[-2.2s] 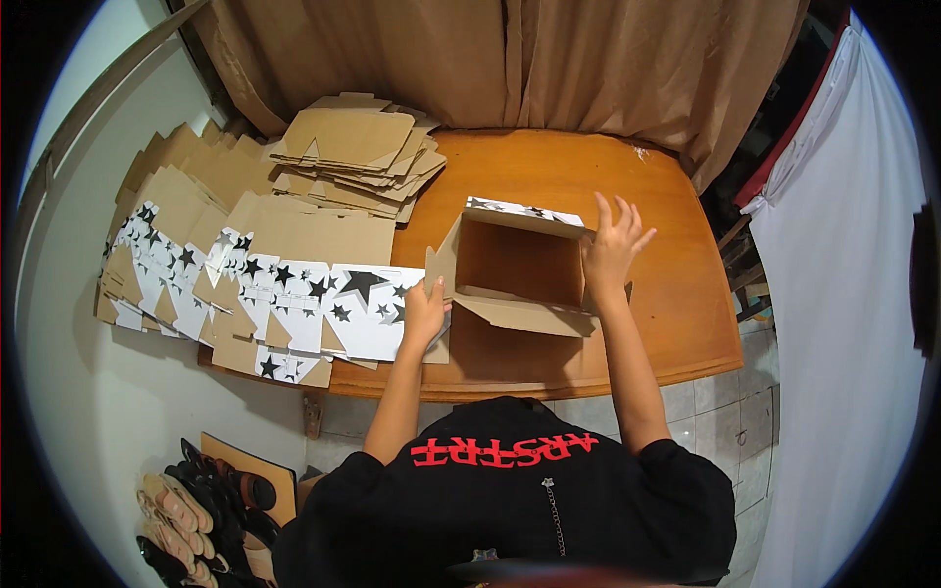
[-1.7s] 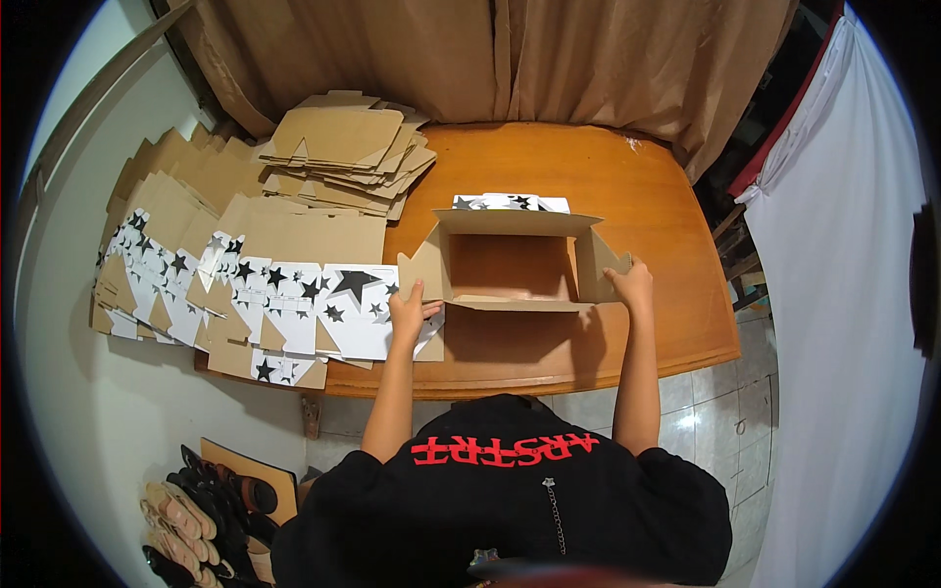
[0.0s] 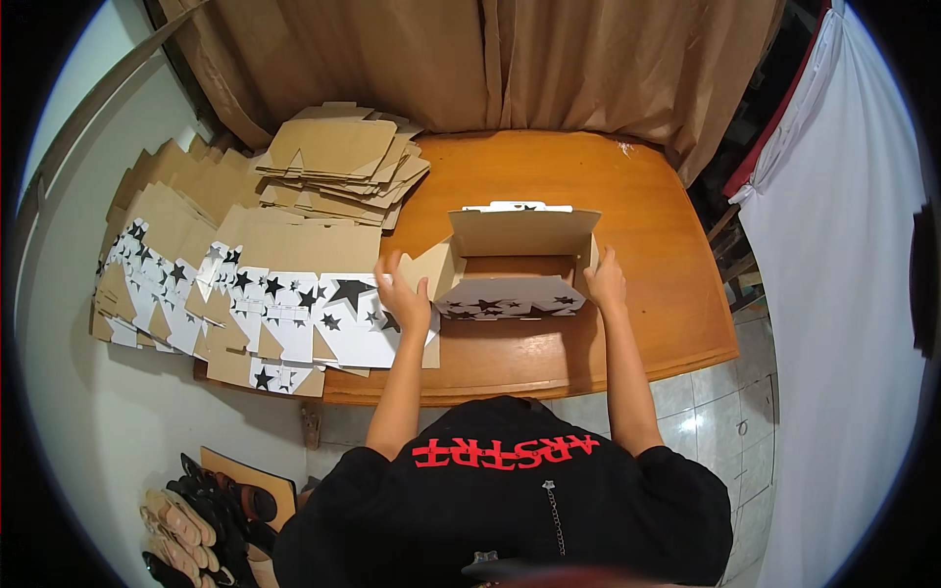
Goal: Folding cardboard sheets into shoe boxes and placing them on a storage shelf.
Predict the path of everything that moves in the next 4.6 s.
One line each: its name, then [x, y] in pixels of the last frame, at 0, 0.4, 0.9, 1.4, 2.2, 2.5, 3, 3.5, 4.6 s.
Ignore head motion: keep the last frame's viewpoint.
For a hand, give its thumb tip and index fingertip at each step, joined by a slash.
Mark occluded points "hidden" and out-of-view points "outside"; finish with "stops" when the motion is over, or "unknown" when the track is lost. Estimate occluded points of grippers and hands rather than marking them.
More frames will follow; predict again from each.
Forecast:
left hand: [420, 278]/[396, 261] [480, 316]/[440, 264] [484, 328]/[446, 263] [504, 323]/[491, 281] unknown
right hand: [589, 269]/[608, 254] [589, 264]/[606, 212] [587, 284]/[578, 255] [630, 265]/[635, 264] [546, 271]/[567, 238] [545, 273]/[571, 241] [547, 270]/[579, 246] stops

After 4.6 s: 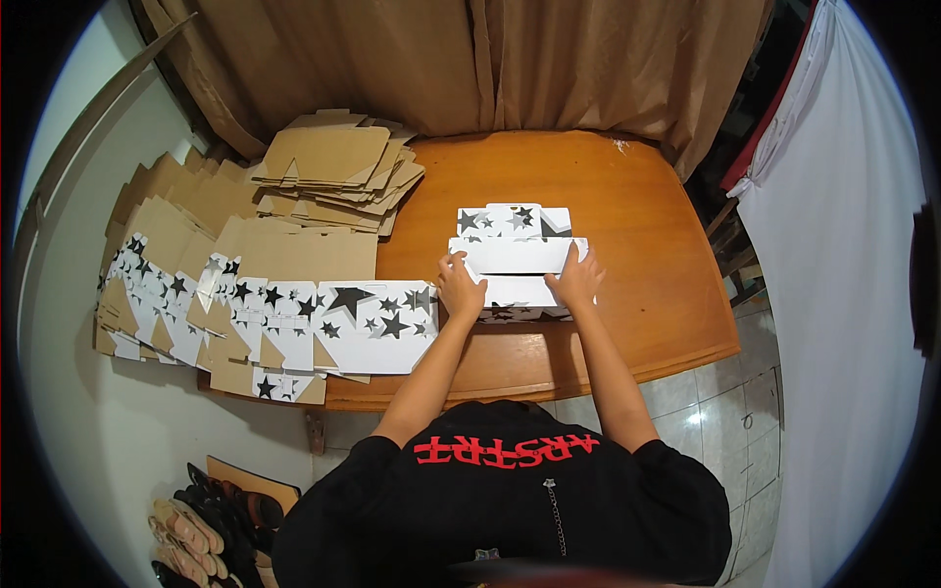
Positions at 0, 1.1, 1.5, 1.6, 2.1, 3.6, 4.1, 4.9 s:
white star-patterned cardboard shoe box: [518, 269] [514, 238] [510, 246] [510, 251] [531, 270] [531, 271] [531, 270] [532, 262]
left hand: [485, 284]/[462, 257] [464, 276]/[440, 243] [531, 289]/[529, 270] [548, 305]/[551, 289] [533, 299]/[538, 282] [515, 335]/[523, 318] [509, 333]/[518, 313] [499, 288]/[487, 273]
right hand: [550, 276]/[578, 247] [492, 212]/[536, 185] [587, 266]/[585, 249] [593, 275]/[590, 260] [602, 240]/[608, 237] [558, 306]/[570, 280] [560, 301]/[571, 283] [568, 293]/[576, 281]

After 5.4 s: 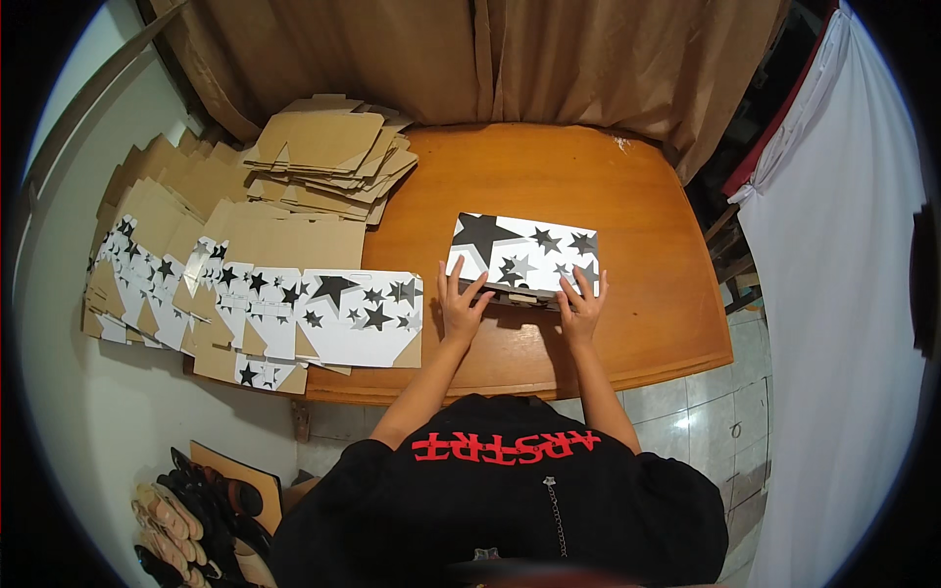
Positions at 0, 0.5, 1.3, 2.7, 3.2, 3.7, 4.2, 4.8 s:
white star-patterned cardboard shoe box: [522, 257] [519, 258] [521, 260] [518, 259] [514, 269] [469, 292] [261, 525] hidden
left hand: [488, 293]/[484, 278] [496, 296]/[493, 281] [514, 295]/[508, 281] [510, 291]/[508, 281] [492, 294]/[475, 280] [478, 343]/[436, 324] [349, 563]/[285, 548] unknown
right hand: [558, 295]/[562, 282] [548, 299]/[553, 287] [524, 291]/[524, 283] [522, 290]/[530, 276] [559, 269]/[573, 258] [524, 323]/[514, 301] [376, 512]/[330, 456] unknown

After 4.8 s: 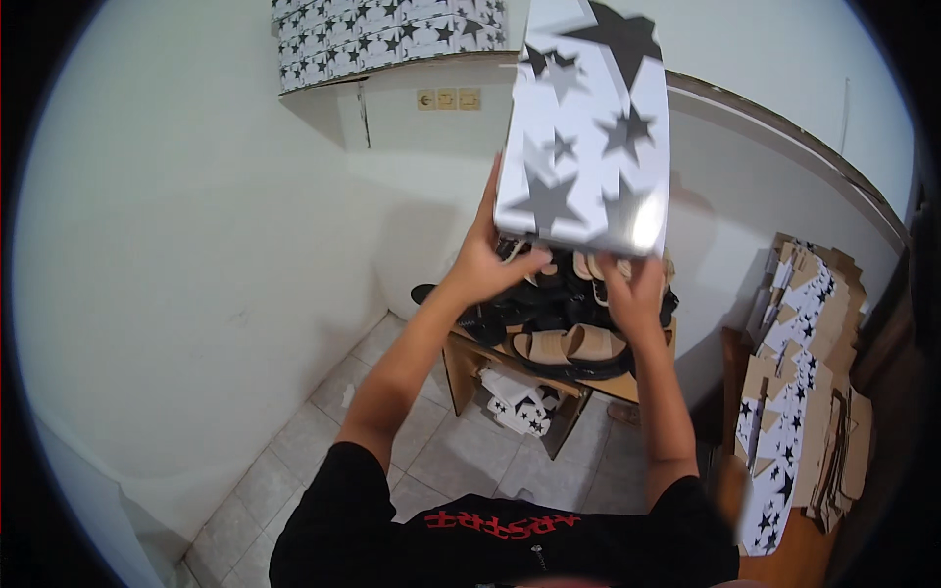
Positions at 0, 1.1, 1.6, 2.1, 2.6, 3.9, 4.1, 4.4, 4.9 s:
white star-patterned cardboard shoe box: [584, 129] [486, 27] [490, 30] [507, 34] hidden hidden hidden hidden hidden
white star-patterned cardboard shoe box: [782, 445] [782, 445] [782, 445] [782, 445] [782, 445] [781, 460] [780, 460] [809, 467] [837, 527]
left hand: [539, 255]/[498, 164] [474, 60]/[462, 37] [488, 67]/[464, 43] [667, 190]/[676, 182] [695, 512]/[699, 508] [760, 477]/[755, 464] [763, 463]/[758, 458] [792, 457]/[793, 454] [813, 566]/[822, 558]
right hand: [598, 263]/[634, 216] [524, 41]/[541, 27] [523, 46]/[542, 35] [647, 232]/[659, 221] [698, 514]/[705, 519] [726, 501]/[752, 498] [727, 501]/[752, 496] [752, 491]/[782, 497] [787, 553]/[795, 555]

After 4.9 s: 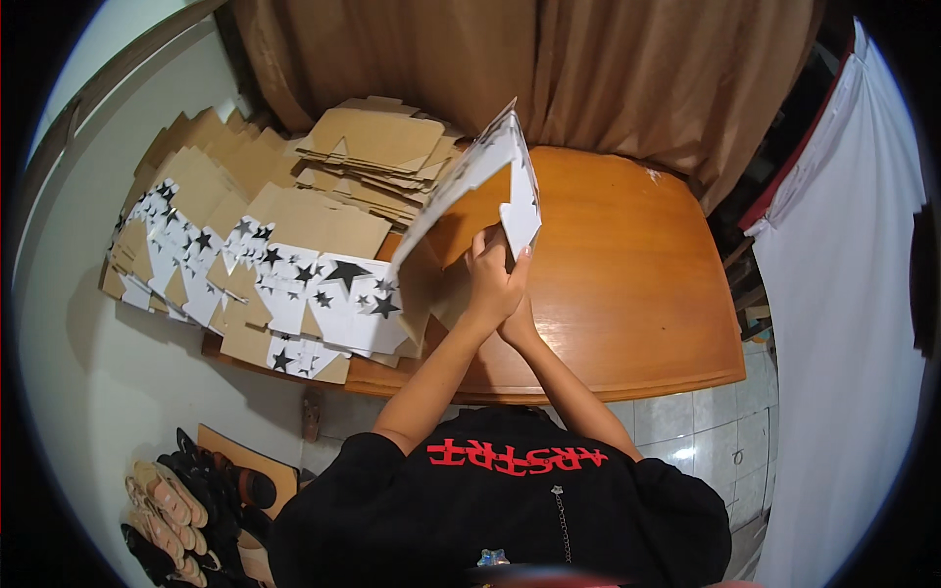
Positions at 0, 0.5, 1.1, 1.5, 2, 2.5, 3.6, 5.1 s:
white star-patterned cardboard shoe box: [470, 213] [558, 270] [549, 260] [542, 269] [538, 276] [539, 278] [542, 282] [534, 291]
left hand: [525, 254]/[517, 230] [529, 277]/[507, 240] [462, 257]/[465, 241] [457, 262]/[449, 246] [460, 266]/[456, 256] [456, 301]/[433, 267] [498, 333]/[451, 272] [512, 368]/[503, 297]
right hand: [483, 290]/[490, 264] [570, 310]/[578, 303] [610, 277]/[611, 274] [628, 281]/[623, 279] [623, 293]/[630, 289] [602, 298]/[616, 293] [602, 270]/[609, 239] [567, 293]/[596, 257]

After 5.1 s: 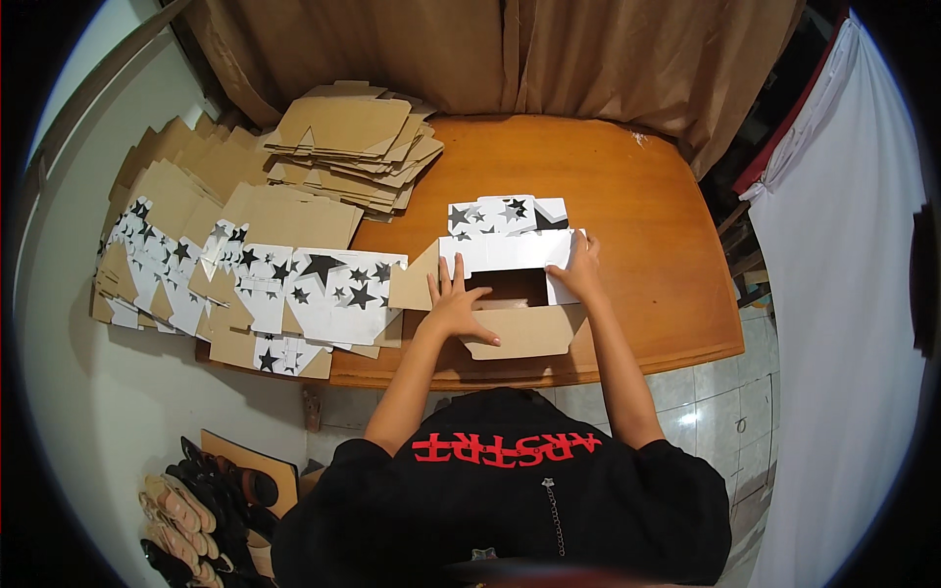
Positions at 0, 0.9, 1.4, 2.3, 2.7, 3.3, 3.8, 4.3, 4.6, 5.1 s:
white star-patterned cardboard shoe box: [510, 273] [510, 272] [512, 272] [513, 263] [511, 264] [513, 260] [520, 242] [526, 216] [527, 230] [530, 243]
left hand: [494, 353]/[483, 278] [436, 278]/[415, 258] [486, 302]/[477, 280] [483, 266]/[464, 252] [482, 275]/[464, 248] [464, 319]/[437, 277] [464, 269]/[444, 238] [542, 298]/[549, 266] [568, 329]/[587, 311] [495, 274]/[490, 243]
right hand: [550, 270]/[579, 231] [538, 265]/[579, 234] [538, 264]/[583, 235] [549, 252]/[581, 232] [545, 269]/[576, 233] [503, 268]/[523, 227] [496, 220]/[531, 203] [577, 214]/[583, 213] [599, 248]/[596, 251] [567, 273]/[595, 260]

